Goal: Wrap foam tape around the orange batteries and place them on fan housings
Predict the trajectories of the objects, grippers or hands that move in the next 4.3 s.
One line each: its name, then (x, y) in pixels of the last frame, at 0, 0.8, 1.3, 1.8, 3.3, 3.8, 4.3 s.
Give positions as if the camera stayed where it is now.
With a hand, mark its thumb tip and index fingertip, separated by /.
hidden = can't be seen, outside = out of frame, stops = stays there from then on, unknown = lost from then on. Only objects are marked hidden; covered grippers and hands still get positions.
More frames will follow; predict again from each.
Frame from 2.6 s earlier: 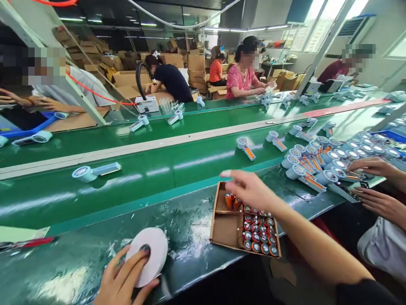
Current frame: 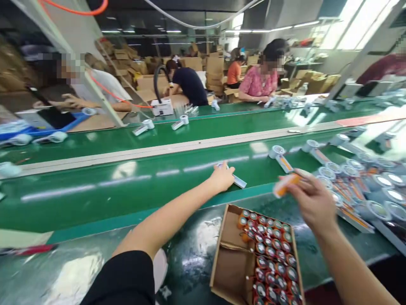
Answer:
white foam tape roll: (159, 267) (159, 267) (159, 267) (146, 260) (198, 269) (151, 288) (151, 288)
light blue fan housing: (231, 175) (238, 178) (240, 161) (277, 167) stops
light blue fan housing: hidden (74, 201) (74, 201) (74, 201) (74, 201) (74, 201) (208, 163)
orange battery: (287, 185) (245, 178) (260, 177) (281, 175) stops
orange battery: hidden hidden hidden hidden (242, 246) (311, 247) (383, 249)
left hand: (226, 180)/(228, 182) (241, 169)/(237, 168) (221, 187)/(223, 179) (148, 299)/(147, 284) (204, 299)/(214, 288) (123, 230)/(123, 221) (210, 165)/(211, 165)
right hand: (288, 183)/(290, 171) (241, 182)/(242, 178) (250, 171)/(251, 166) (221, 240)/(218, 211) (251, 265)/(252, 233) unknown

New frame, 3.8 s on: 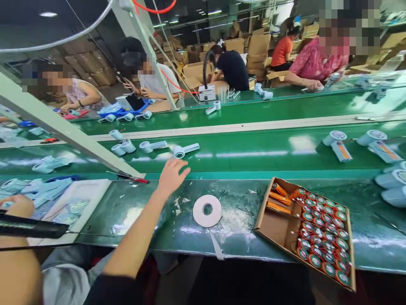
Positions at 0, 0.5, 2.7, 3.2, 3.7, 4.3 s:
white foam tape roll: (207, 210) (207, 210) (207, 210) (208, 216) (223, 213) (246, 210)
light blue fan housing: (185, 150) (256, 133) hidden hidden (350, 139) (350, 139)
orange battery: (392, 210) outside hidden hidden (356, 146) (356, 146)
left hand: (191, 172)/(190, 167) (260, 137)/(258, 139) unknown

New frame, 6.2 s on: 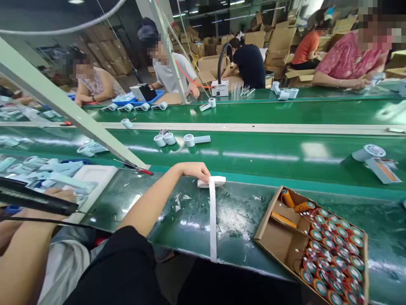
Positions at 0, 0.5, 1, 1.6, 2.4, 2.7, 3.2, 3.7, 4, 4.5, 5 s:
white foam tape roll: (212, 180) (209, 193) (209, 193) (209, 193) (209, 193) (209, 193) (209, 193) (207, 198) (224, 193) (228, 191) (235, 196)
light blue fan housing: (195, 140) (199, 136) (314, 180) (317, 178) (329, 173) (327, 173) (400, 189) (388, 163) (384, 156) stops
orange battery: hidden hidden hidden (346, 181) (335, 177) hidden hidden hidden (391, 166) stops
orange battery: hidden hidden hidden hidden hidden hidden hidden (294, 195) (294, 195) (294, 195) (306, 178)
left hand: (211, 187)/(208, 187) (206, 146)/(203, 144) (304, 178)/(305, 177) (323, 172)/(317, 168) (332, 171)/(326, 167) (336, 170)/(329, 167) (323, 195)/(350, 201) (193, 226)/(205, 208) (217, 210)/(222, 204) (233, 210)/(240, 192) (232, 214)/(249, 213)

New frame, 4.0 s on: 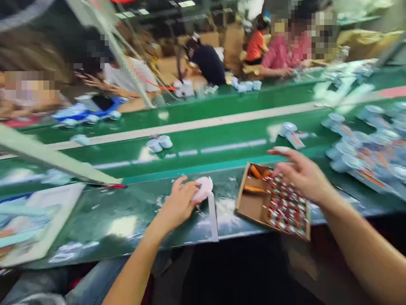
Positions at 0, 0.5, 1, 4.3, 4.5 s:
white foam tape roll: (202, 189) (202, 185) (210, 188) (192, 195) (192, 195)
orange battery: (255, 171) (255, 171) (260, 157) hidden (320, 182)
left hand: (196, 205)/(200, 198) (208, 198)/(210, 181) (210, 205)/(222, 197) unknown
right hand: (274, 171)/(269, 157) (243, 218)/(246, 218) (257, 162)/(255, 161) unknown

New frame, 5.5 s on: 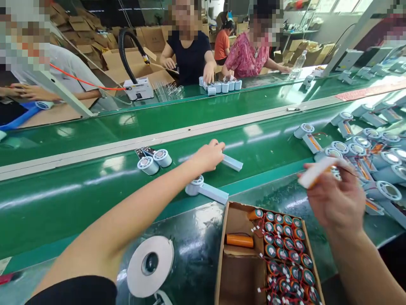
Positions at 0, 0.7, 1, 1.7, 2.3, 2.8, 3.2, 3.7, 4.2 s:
white foam tape roll: (150, 265) hidden hidden (173, 248) (190, 256) (197, 246) (217, 254) (214, 249) (211, 245)
light blue fan housing: (225, 158) (236, 157) (232, 145) (313, 163) stops
orange battery: (240, 241) (240, 241) (240, 241) (240, 241) (234, 238) (275, 247) (244, 272) (246, 259) (247, 269)
left hand: (213, 162)/(216, 163) (230, 146)/(228, 150) (225, 156)/(223, 153) outside outside/(191, 300) outside outside unknown
right hand: (316, 178)/(323, 162) (232, 163)/(232, 158) (240, 152)/(239, 149) outside (236, 241)/(238, 230) (259, 281)/(251, 237) outside/(252, 294) (254, 290)/(240, 247) outside/(233, 262)

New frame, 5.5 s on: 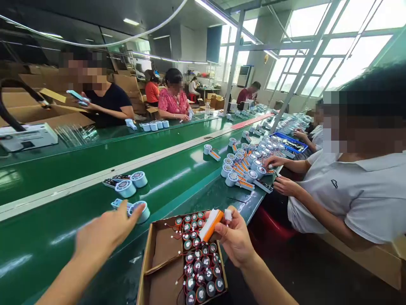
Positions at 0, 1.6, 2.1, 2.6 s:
light blue fan housing: hidden (164, 228) (165, 217) (168, 202)
right hand: (219, 226)/(230, 223) (176, 225)/(183, 225) unknown

